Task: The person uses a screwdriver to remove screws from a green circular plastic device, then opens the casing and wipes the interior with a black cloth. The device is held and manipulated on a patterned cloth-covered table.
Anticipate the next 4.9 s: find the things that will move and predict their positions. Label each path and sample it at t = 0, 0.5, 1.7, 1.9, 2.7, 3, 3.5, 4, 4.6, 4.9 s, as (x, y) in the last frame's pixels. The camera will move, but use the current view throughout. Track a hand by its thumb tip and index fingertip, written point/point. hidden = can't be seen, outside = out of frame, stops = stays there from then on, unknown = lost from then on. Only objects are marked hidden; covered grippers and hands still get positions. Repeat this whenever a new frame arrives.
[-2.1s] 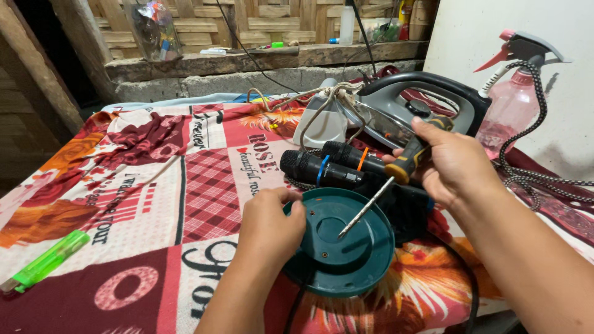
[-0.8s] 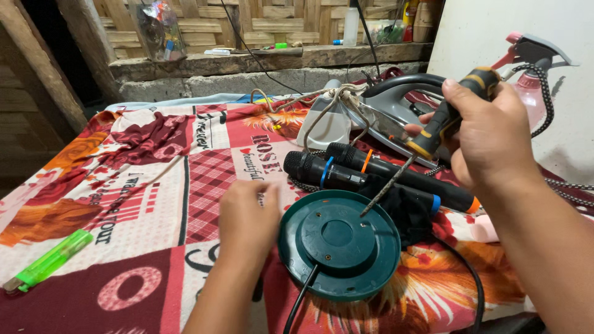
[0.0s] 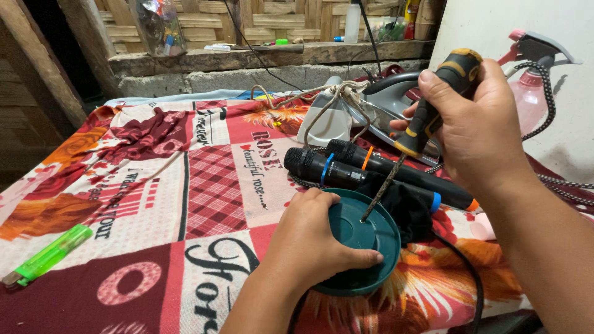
black and yellow screwdriver: (413, 140) (403, 144) (386, 148) (390, 143) (394, 144) (391, 141) (389, 140) (392, 141) (396, 142) (391, 139)
right hand: (428, 74)/(441, 72) (416, 90)/(423, 57) (399, 108)/(402, 35) (419, 91)/(405, 60) (418, 80)/(417, 63) (421, 77)/(408, 54) (424, 74)/(413, 46) (432, 82)/(425, 49) (417, 75)/(416, 50) (433, 67)/(406, 47)

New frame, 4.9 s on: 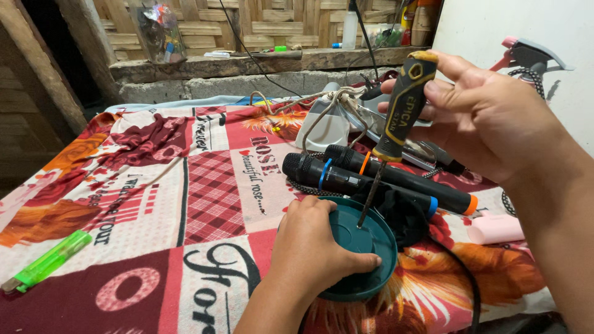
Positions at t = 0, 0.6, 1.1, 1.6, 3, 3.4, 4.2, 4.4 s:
black and yellow screwdriver: (390, 148) (391, 146) (396, 148) (420, 141) (413, 152) (414, 150) (410, 151) (401, 154)
left hand: (374, 264)/(330, 208) (374, 263)/(330, 206) (374, 264)/(330, 208) (375, 243)/(352, 218) (364, 239)/(353, 219) stops
right hand: (429, 78)/(402, 59) (420, 81)/(408, 72) (420, 81)/(415, 74) (454, 73)/(453, 79) (430, 86)/(432, 86) (428, 87)/(429, 86) (422, 90)/(427, 84) (415, 98)/(416, 78)

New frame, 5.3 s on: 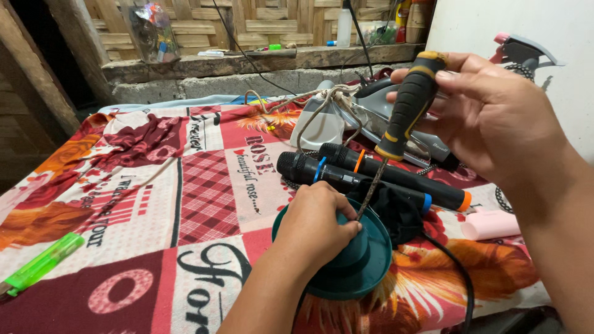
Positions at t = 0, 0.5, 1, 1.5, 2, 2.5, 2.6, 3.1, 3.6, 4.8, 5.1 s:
black and yellow screwdriver: (393, 145) (395, 142) (408, 145) (407, 140) (419, 140) (405, 146) (400, 151) (370, 167) (365, 170) (335, 187) (327, 183)
small metal screw: hidden hidden (356, 226) (360, 224) (363, 223) (273, 212) (257, 210) hidden hidden hidden hidden
left hand: (358, 230)/(351, 220) (357, 228)/(348, 225) (350, 235)/(337, 215) (361, 230)/(351, 223) (357, 227)/(342, 216) (270, 191)/(259, 198) (255, 202)/(247, 206) (258, 189)/(259, 189) (328, 281)/(304, 213) (328, 283)/(303, 218) (328, 280)/(303, 217)
right hand: (442, 68)/(418, 63) (431, 81)/(415, 69) (423, 81)/(419, 75) (442, 83)/(433, 82) (454, 80)/(449, 76) (443, 85)/(429, 83) (434, 88)/(421, 87) (405, 101)/(385, 92) (396, 102)/(377, 86) (348, 123)/(344, 72) (346, 110)/(309, 76)

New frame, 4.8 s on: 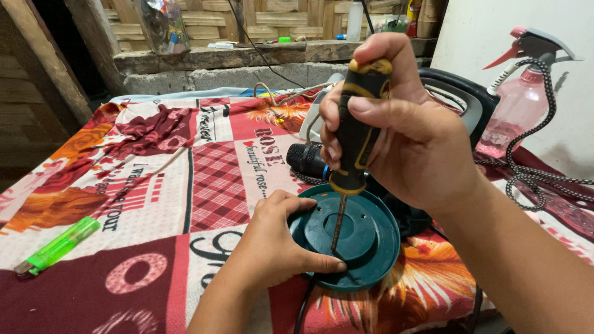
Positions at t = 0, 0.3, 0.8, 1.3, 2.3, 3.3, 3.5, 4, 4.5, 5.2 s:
black and yellow screwdriver: (349, 173) (342, 169) (352, 168) (362, 160) (348, 167) (355, 162) (349, 161) (350, 159) stops
right hand: (364, 109)/(362, 58) (364, 95)/(326, 61) (339, 86)/(351, 88) (373, 84)/(364, 76) (379, 69)/(352, 66) (371, 85)/(369, 71) (388, 78)/(353, 66) (401, 67)/(354, 82) (379, 83)/(359, 70) (375, 84)/(350, 76)

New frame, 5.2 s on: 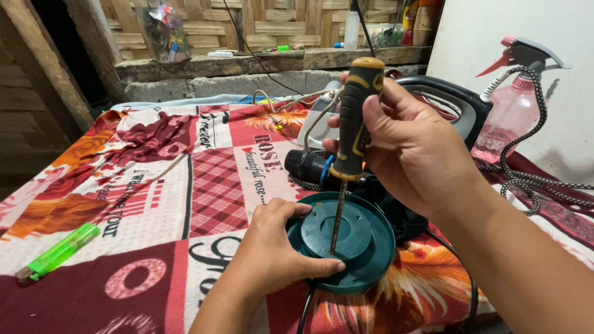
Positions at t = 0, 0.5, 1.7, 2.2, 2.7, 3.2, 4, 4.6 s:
black and yellow screwdriver: (348, 165) (349, 164) (370, 146) (378, 137) (421, 142) (461, 178) (422, 179) (371, 187)
small green round cover: (336, 230) (336, 229) (338, 229) (338, 230) (338, 230) (343, 226) (314, 202) (253, 201)
black power cord with round connector: (307, 304) (307, 304) (307, 304) (307, 304) (307, 304) (307, 304) (292, 292) (267, 195)
small metal screw: (331, 252) (332, 251) (335, 250) (326, 231) hidden hidden hidden hidden
left hand: (335, 267)/(307, 210) (335, 266)/(304, 212) (338, 265)/(306, 212) (337, 244)/(322, 234) (268, 197)/(264, 197) (346, 242)/(316, 198) (334, 229)/(293, 166) (233, 201)/(247, 180)
right hand: (368, 94)/(345, 86) (361, 105)/(344, 80) (407, 78)/(386, 75) (423, 80)/(404, 72) (458, 93)/(439, 97) (452, 141)/(478, 137) (401, 183)/(416, 152) (375, 197)/(367, 171)

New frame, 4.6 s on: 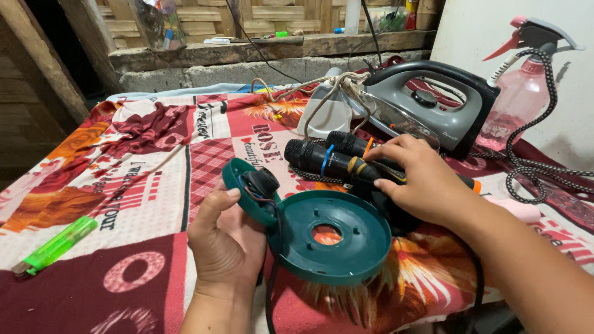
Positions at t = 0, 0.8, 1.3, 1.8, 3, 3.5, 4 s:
black and yellow screwdriver: (373, 173) (351, 167) (351, 167) (351, 167) (351, 167) (351, 167) hidden
small green round cover: (251, 191) (263, 223) (262, 218) (256, 203) (334, 203) (339, 207) (343, 209)
black cloth: (394, 212) (390, 181) (390, 154) (426, 136) (378, 220) (380, 221) (385, 231)
black power cord with round connector: (263, 184) (310, 216) stops
left hand: (229, 191)/(243, 170) (240, 204)/(249, 165) (226, 211)/(245, 169) (226, 200)/(219, 161) (314, 191)/(302, 155) (332, 198)/(305, 161) (321, 195)/(316, 158)
right hand: (377, 186)/(368, 159) (394, 156)/(399, 152) (423, 84)/(418, 91) (443, 40)/(425, 56) (351, 204)/(355, 130) (361, 205)/(389, 130) (356, 224)/(352, 147)

